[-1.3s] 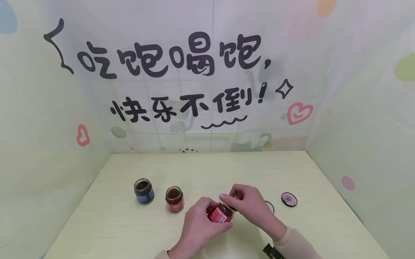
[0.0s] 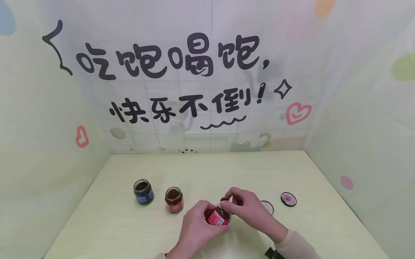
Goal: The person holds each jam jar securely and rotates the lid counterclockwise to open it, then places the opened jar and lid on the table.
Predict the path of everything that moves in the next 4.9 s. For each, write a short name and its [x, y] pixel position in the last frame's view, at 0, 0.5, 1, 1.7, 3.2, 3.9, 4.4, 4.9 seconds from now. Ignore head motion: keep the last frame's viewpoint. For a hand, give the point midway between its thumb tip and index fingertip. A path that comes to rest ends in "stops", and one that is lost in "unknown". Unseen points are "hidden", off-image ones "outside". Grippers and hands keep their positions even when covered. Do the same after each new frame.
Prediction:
red-labeled glass jam jar: [218, 217] [217, 217] [217, 218] [220, 219] [209, 217] [186, 208] [169, 204] [153, 208]
black jar lid with white inside: [226, 205] [227, 205] [227, 206] [232, 211] [234, 209] [244, 207] [251, 201] [253, 197]
left hand: [217, 219] [217, 220] [216, 220] [218, 223] [207, 218] [184, 208] [169, 204] [154, 206]
right hand: [217, 203] [217, 204] [217, 203] [218, 207] [224, 206] [235, 204] [243, 197] [248, 195]

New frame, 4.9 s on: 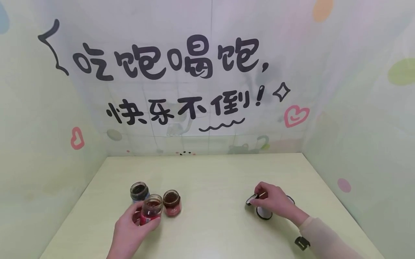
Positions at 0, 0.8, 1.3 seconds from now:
black jar lid with white inside: [252, 199] [257, 196] [258, 191]
right hand: [247, 198] [254, 197] [253, 191]

